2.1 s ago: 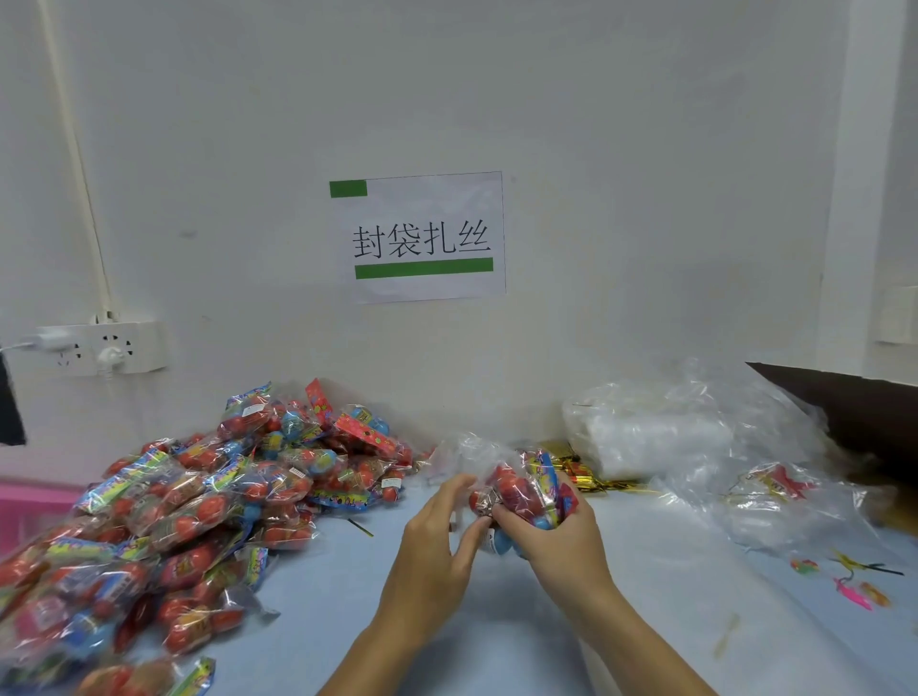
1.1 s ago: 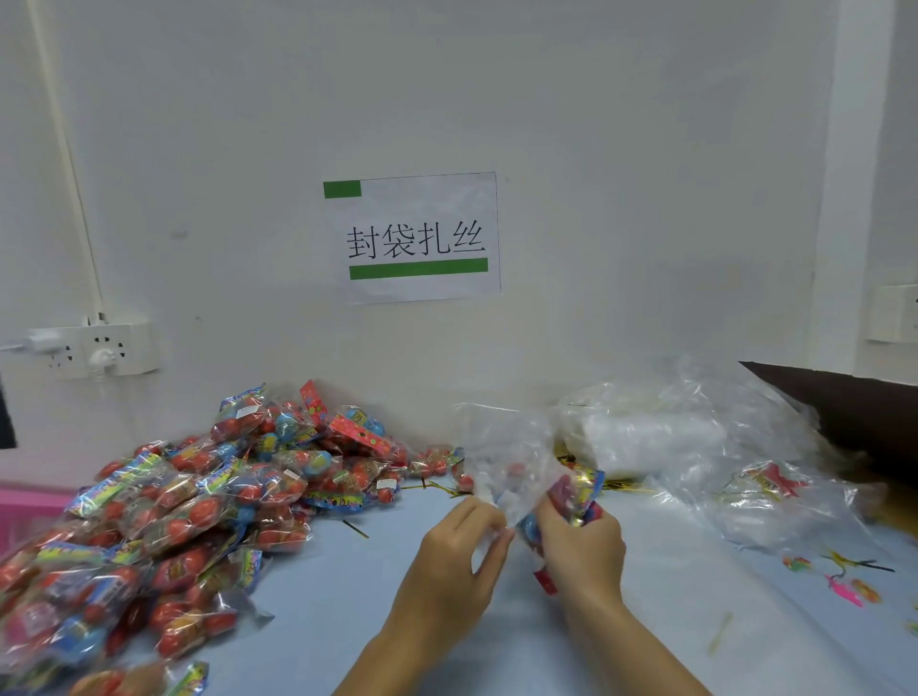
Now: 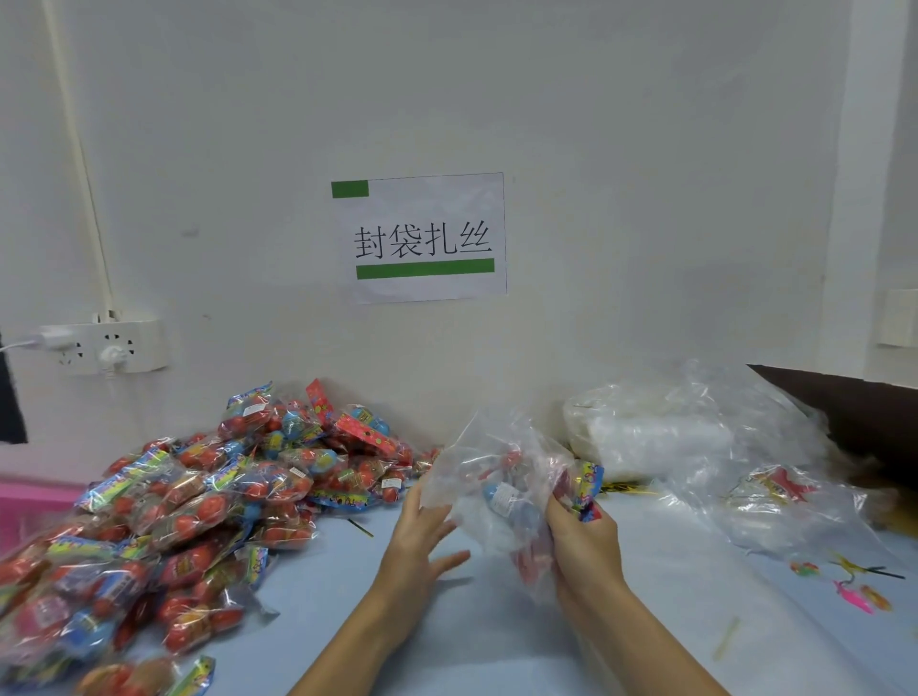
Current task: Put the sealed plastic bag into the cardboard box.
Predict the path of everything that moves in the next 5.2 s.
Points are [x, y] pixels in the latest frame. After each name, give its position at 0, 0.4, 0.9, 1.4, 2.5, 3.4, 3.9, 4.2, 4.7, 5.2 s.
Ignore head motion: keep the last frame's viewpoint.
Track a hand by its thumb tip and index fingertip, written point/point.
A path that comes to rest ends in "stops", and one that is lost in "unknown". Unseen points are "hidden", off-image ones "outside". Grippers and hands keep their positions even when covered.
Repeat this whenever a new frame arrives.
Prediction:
clear plastic bag: [495, 488] [484, 511] [479, 517] [498, 500] [504, 527] [468, 515] [460, 525] [468, 539] [499, 535] [472, 542]
bunch of red and blue toy packets: [538, 505] [515, 511] [486, 524] [519, 497] [528, 512] [476, 515] [465, 528] [468, 544] [499, 543] [468, 556]
left hand: [455, 498]/[449, 471] [491, 508]/[513, 535] [474, 540]/[496, 534] [504, 565]/[511, 582] [489, 533]/[489, 483] [400, 493]/[418, 497] [397, 496]/[410, 499] [438, 510]/[450, 500] [490, 564]/[489, 510] [412, 481]/[422, 498]
right hand: [526, 487]/[530, 494] [503, 501]/[506, 510] [508, 507]/[474, 510] [509, 514]/[508, 501] [502, 509]/[515, 506] [513, 484]/[497, 520] [502, 560]/[493, 522] [482, 553]/[469, 534] [527, 521]/[513, 517] [525, 495]/[520, 519]

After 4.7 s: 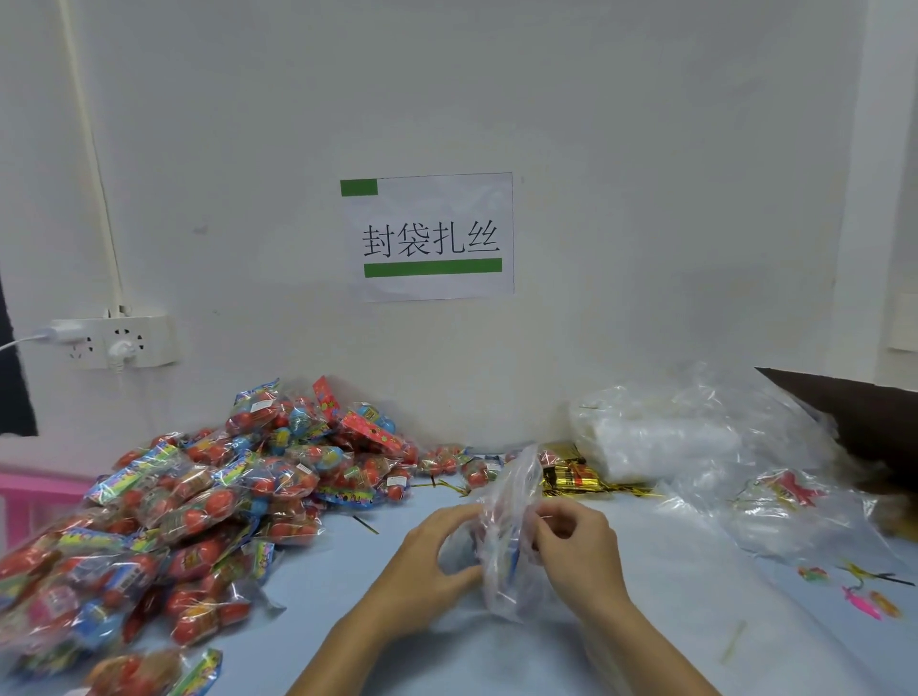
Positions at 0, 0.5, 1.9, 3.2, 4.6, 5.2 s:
clear plastic bag: [505, 534] [478, 540] [493, 500] [473, 556] [480, 551] [491, 543]
bunch of red and blue toy packets: [505, 542] [474, 555] [479, 517] [476, 559] [480, 551] [484, 543]
left hand: [496, 563]/[495, 509] [419, 479]/[429, 496] [465, 573]/[467, 510] [443, 539]/[435, 526] [452, 537]/[433, 531] [465, 549]/[453, 536]
right hand: [533, 521]/[519, 517] [532, 494]/[526, 518] [526, 515]/[522, 508] [483, 578]/[490, 600] [491, 577]/[472, 508] [503, 535]/[505, 550]

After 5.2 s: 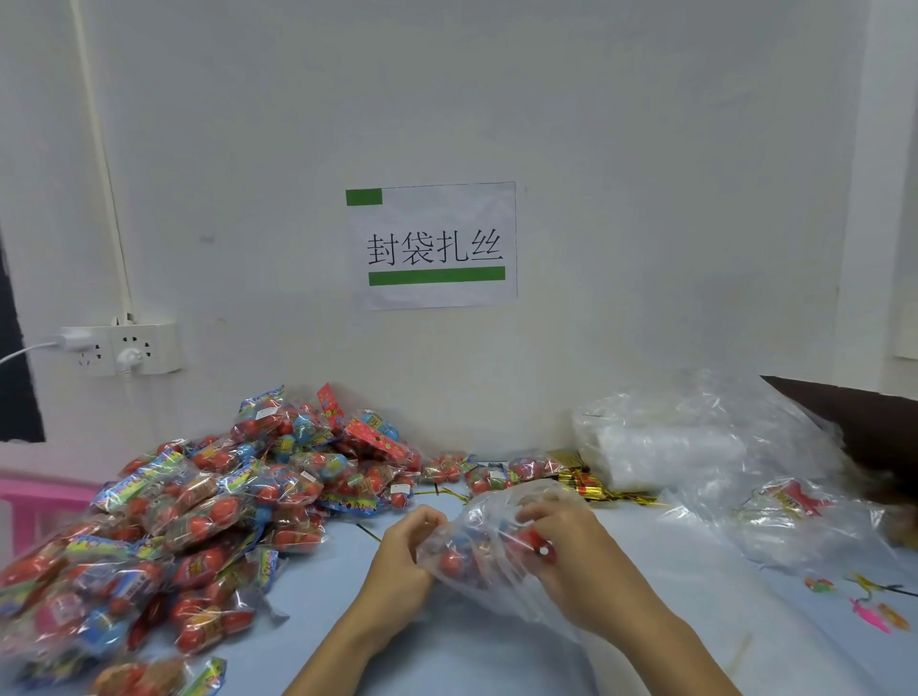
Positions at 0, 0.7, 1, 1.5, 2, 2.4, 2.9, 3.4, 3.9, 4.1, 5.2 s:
clear plastic bag: [495, 552] [515, 544] [518, 559] [509, 545] [509, 509] [513, 517] [510, 526] [493, 491] [524, 494] [536, 488] [517, 543]
bunch of red and blue toy packets: [488, 552] [515, 532] [515, 542] [513, 533] [526, 513] [535, 516] [530, 525] [546, 534] [524, 495] [535, 485] [513, 543]
left hand: [468, 558]/[456, 545] [473, 553]/[480, 483] [481, 514]/[495, 508] [430, 484]/[439, 468] [482, 577]/[476, 539] [453, 555]/[461, 531] [423, 520]/[410, 453] [556, 493]/[569, 487] [515, 517]/[494, 526] [546, 573]/[549, 591] [497, 498]/[502, 484]
right hand: [507, 544]/[508, 559] [541, 525]/[522, 512] [535, 535]/[514, 547] [540, 516]/[548, 537] [544, 520]/[536, 510] [553, 526]/[539, 512] [544, 539]/[537, 530] [536, 546]/[521, 535] [541, 503]/[544, 487] [564, 488]/[552, 505] [505, 515]/[515, 554]

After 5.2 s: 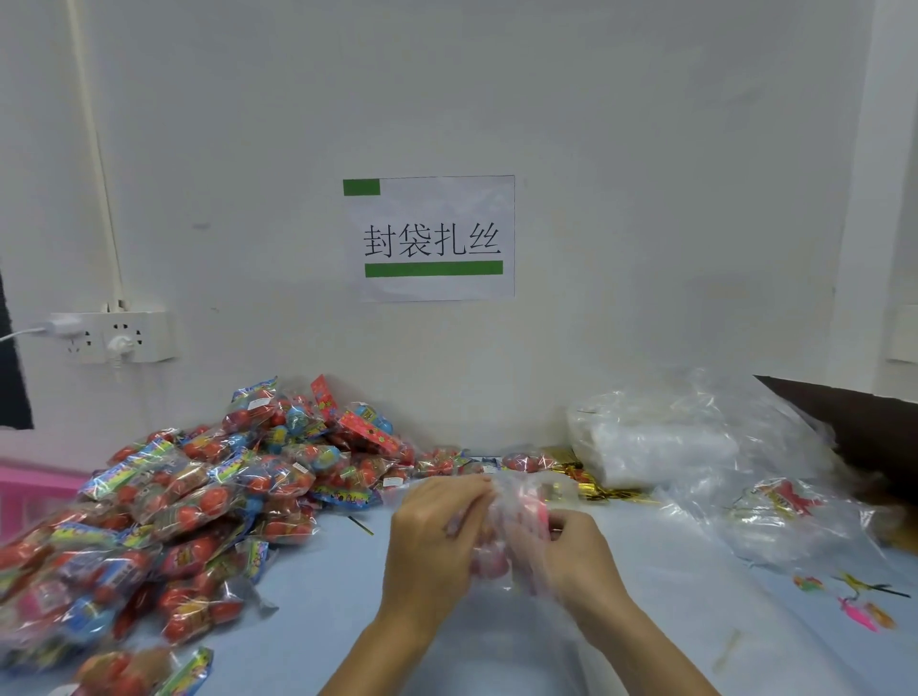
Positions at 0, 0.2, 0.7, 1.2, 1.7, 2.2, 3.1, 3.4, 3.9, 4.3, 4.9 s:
clear plastic bag: [509, 538] [488, 531] [460, 534] [460, 514] [453, 504] [444, 516] [500, 555] stops
bunch of red and blue toy packets: [505, 538] [479, 538] [453, 548] [457, 542] [458, 537] [442, 537] [504, 554] stops
red and green toy packet: hidden hidden hidden hidden hidden hidden hidden [468, 473] [488, 473] [470, 458] [422, 469]
red toy packet with blue header: [528, 462] [528, 462] [528, 462] [528, 462] [528, 462] [528, 462] hidden hidden [513, 460] [503, 437] [483, 420]
left hand: [489, 492]/[495, 479] [453, 483]/[460, 477] [404, 474]/[410, 483] [400, 469]/[406, 478] [379, 457]/[384, 461] [371, 467]/[376, 449] [445, 502]/[450, 488] [454, 480]/[452, 452] [498, 480]/[489, 459] [475, 450]/[480, 456] [401, 457]/[417, 461]
right hand: [498, 509]/[507, 549] [507, 489]/[507, 532] [542, 565]/[525, 552] [498, 519]/[499, 528] [518, 505]/[517, 512] [532, 515]/[523, 485] [458, 484]/[467, 499] [487, 489]/[502, 494] [520, 472]/[521, 470] [506, 437]/[516, 449] [494, 411]/[482, 413]

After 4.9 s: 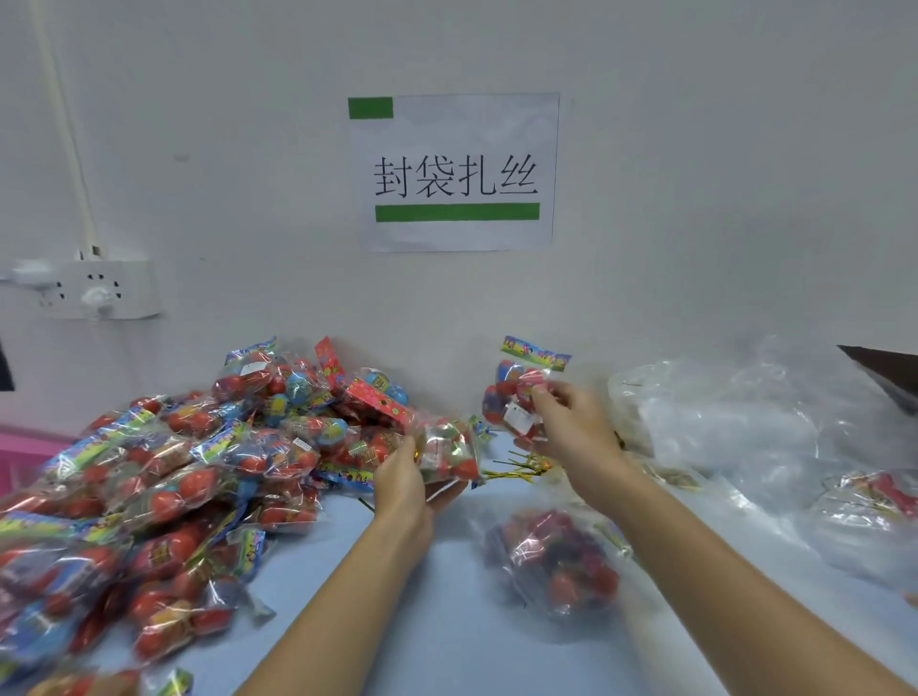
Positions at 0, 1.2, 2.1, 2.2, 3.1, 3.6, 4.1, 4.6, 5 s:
red and green toy packet: [445, 449] [414, 465] [462, 488] [471, 493] [457, 506] [452, 496] [458, 491] [456, 490] [467, 493]
red toy packet with blue header: [522, 395] [518, 467] [515, 508] [507, 514] [486, 535] [477, 529] [482, 523] [477, 519] [487, 509]
left hand: [419, 434]/[438, 439] [423, 463]/[416, 450] [465, 473]/[475, 457] [474, 484]/[473, 462] [489, 509]/[475, 477] [477, 511]/[463, 477] [473, 508]/[465, 475] [479, 509]/[456, 458] [464, 466]/[466, 461]
right hand: [532, 383]/[517, 385] [535, 465]/[528, 455] [544, 458]/[517, 479] [537, 465]/[506, 477] [478, 487]/[487, 465] [498, 484]/[514, 502] [502, 471]/[511, 448] [484, 487]/[492, 480] [499, 472]/[505, 478]

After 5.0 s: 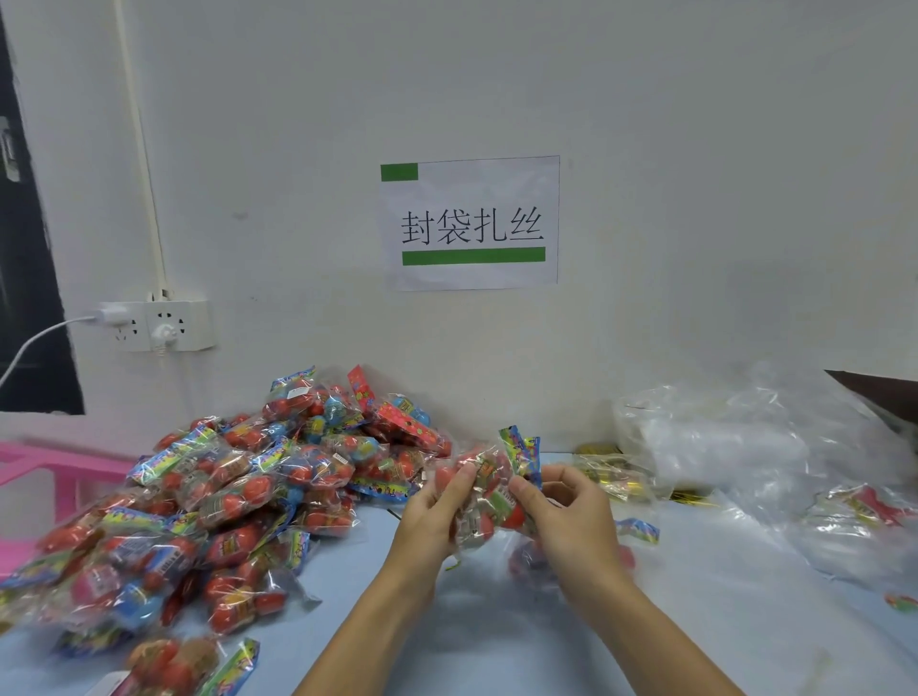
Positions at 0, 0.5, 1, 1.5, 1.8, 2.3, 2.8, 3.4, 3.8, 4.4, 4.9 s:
clear plastic bag: [545, 563] [545, 563] [545, 563] [580, 562] [560, 544] [516, 529] [485, 533] [474, 545] [474, 531] [456, 531] [511, 520]
bunch of red and blue toy packets: [542, 561] [542, 561] [542, 561] [580, 559] [556, 547] [516, 533] [482, 536] [475, 544] [460, 535] [434, 541] [432, 538]
red and green toy packet: [485, 495] [484, 506] [497, 516] [650, 450] [659, 454] [661, 471] [632, 501] [604, 500] [555, 540] [561, 542] [570, 528]
red toy packet with blue header: [502, 509] [502, 529] [504, 552] [636, 475] [642, 476] [647, 493] [628, 527] [607, 529] [573, 566] [563, 581] [568, 557]
left hand: [482, 471]/[483, 470] [472, 468]/[481, 476] [473, 463]/[482, 496] [566, 569]/[563, 513] [453, 562]/[517, 519] [518, 545]/[534, 501] [432, 488]/[444, 509] [458, 524]/[482, 528] [458, 508]/[482, 452] [520, 582]/[553, 505] [513, 554]/[529, 482]
right hand: [512, 478]/[517, 482] [496, 473]/[498, 478] [468, 507]/[475, 490] [635, 427]/[639, 448] [647, 430]/[650, 451] [656, 444]/[648, 457] [617, 471]/[615, 492] [593, 473]/[585, 488] [547, 528]/[529, 531] [521, 533]/[530, 556] [545, 501]/[543, 516]

